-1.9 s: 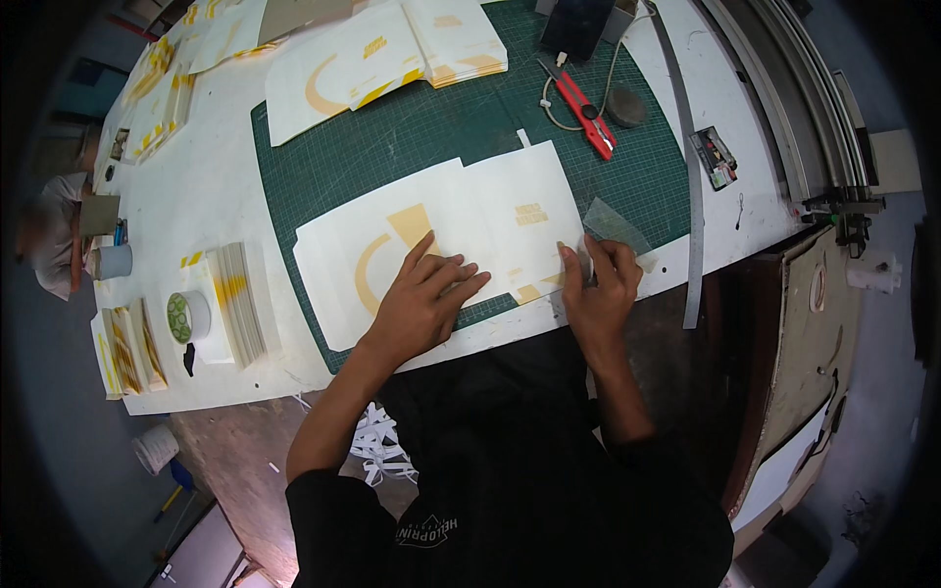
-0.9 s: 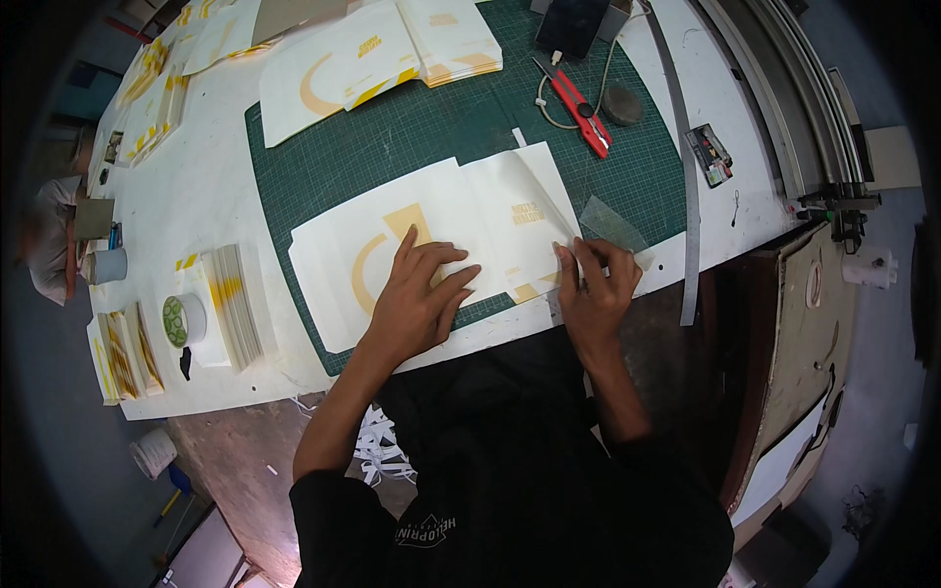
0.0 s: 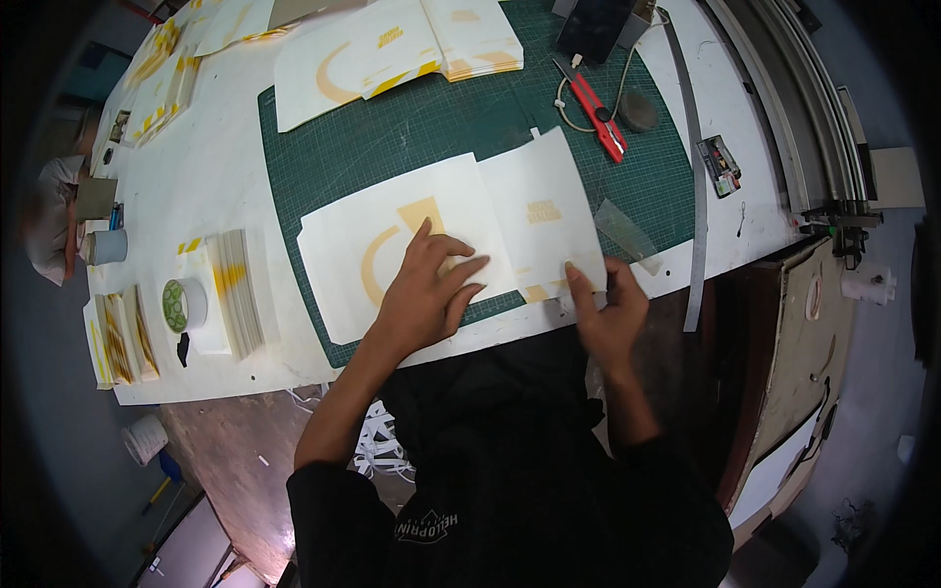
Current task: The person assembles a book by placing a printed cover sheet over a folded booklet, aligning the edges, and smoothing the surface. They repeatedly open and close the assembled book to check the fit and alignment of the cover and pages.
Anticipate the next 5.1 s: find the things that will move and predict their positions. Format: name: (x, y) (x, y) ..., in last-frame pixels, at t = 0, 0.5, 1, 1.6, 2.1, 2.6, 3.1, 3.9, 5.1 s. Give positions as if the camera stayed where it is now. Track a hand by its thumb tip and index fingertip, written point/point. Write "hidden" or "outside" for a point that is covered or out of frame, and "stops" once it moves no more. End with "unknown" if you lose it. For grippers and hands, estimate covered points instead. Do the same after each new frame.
left hand: (471, 285)/(483, 260) (425, 260)/(398, 213) (425, 266)/(430, 245) (464, 273)/(459, 245) (486, 218)/(475, 195) (541, 156)/(524, 128) (538, 165)/(527, 142) (475, 299)/(478, 273) (334, 234)/(315, 217)
right hand: (566, 277)/(577, 263) (493, 320)/(483, 298) (519, 277)/(521, 250) (596, 215)/(594, 202) (574, 298)/(577, 276) (567, 293)/(567, 281) (567, 293)/(570, 279) (604, 228)/(609, 206) (586, 187)/(589, 156)

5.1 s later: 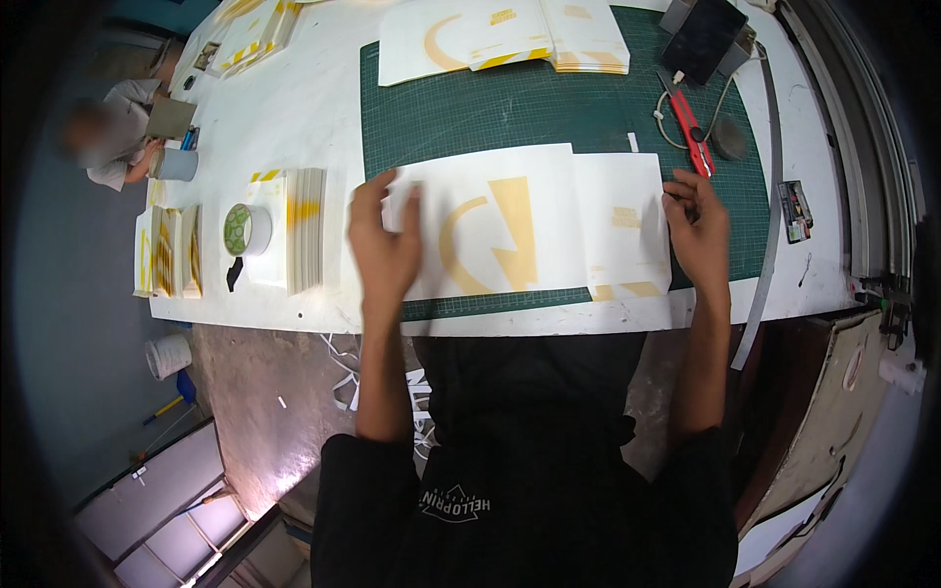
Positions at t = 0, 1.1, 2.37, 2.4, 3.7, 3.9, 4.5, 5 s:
stack of white die-cut sheets with yellow print: (526, 223) (522, 223) (529, 224) (527, 223) (541, 224) (540, 223) (542, 221) (548, 220)
left hand: (419, 192)/(403, 172) (451, 304)/(424, 246) (506, 300)/(499, 274) (520, 308)/(513, 287) (586, 334)/(581, 304) (585, 333)/(581, 302) (590, 256)/(586, 229) (634, 151)/(630, 135)
right hand: (669, 201)/(676, 173) (518, 153)/(505, 132) (635, 176)/(633, 155) (651, 189)/(649, 168) (678, 286)/(682, 264) (679, 284)/(681, 263) (671, 294)/(685, 268) (654, 301)/(675, 271)

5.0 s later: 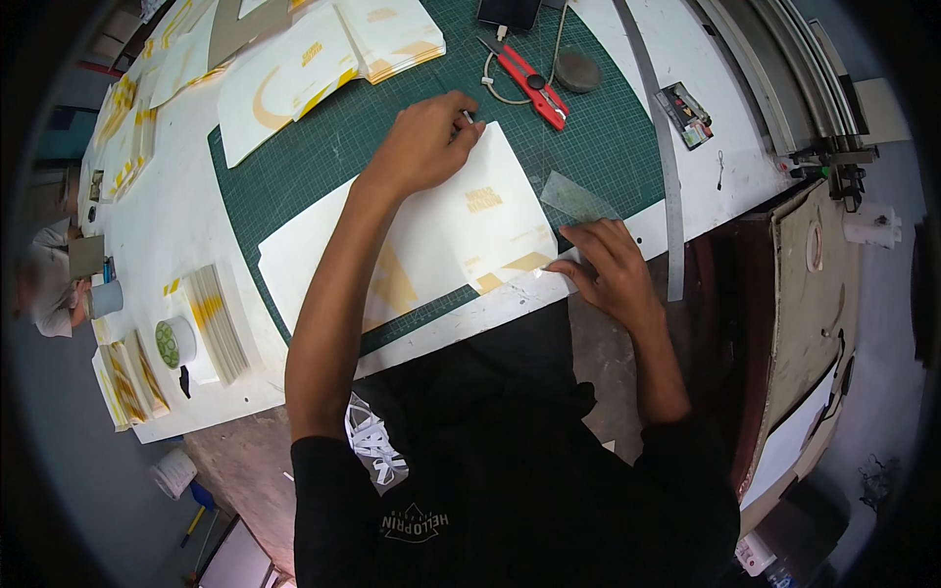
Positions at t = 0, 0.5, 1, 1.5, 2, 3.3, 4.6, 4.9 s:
left hand: (475, 127)/(470, 112) (468, 120)/(467, 110) (429, 199)/(442, 183) (430, 241)/(439, 227) (440, 258)/(439, 232) stops
right hand: (554, 267)/(564, 231) (554, 262)/(561, 238) (559, 277)/(578, 231) (536, 254)/(541, 232) (519, 198)/(545, 200) (521, 231)/(548, 231) (542, 234)/(555, 244) (537, 238)/(551, 243)

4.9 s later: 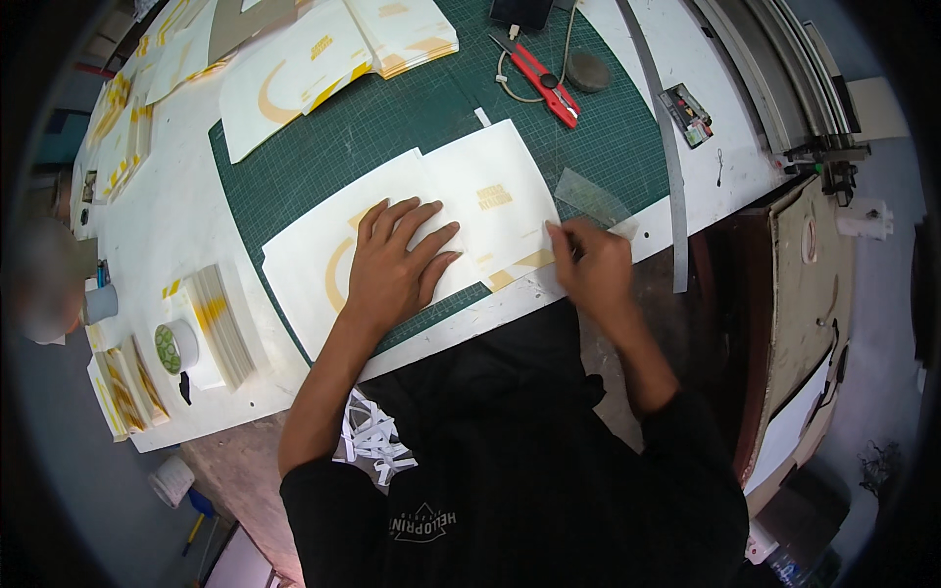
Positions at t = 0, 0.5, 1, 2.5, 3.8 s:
left hand: (448, 254)/(452, 230) (448, 255)/(451, 231) (447, 255)/(450, 230) (439, 261)/(451, 229) (433, 271)/(403, 205)
right hand: (549, 233)/(562, 238) (556, 233)/(570, 211) (559, 236)/(568, 206) (502, 143)/(498, 124) (498, 144)/(501, 129)

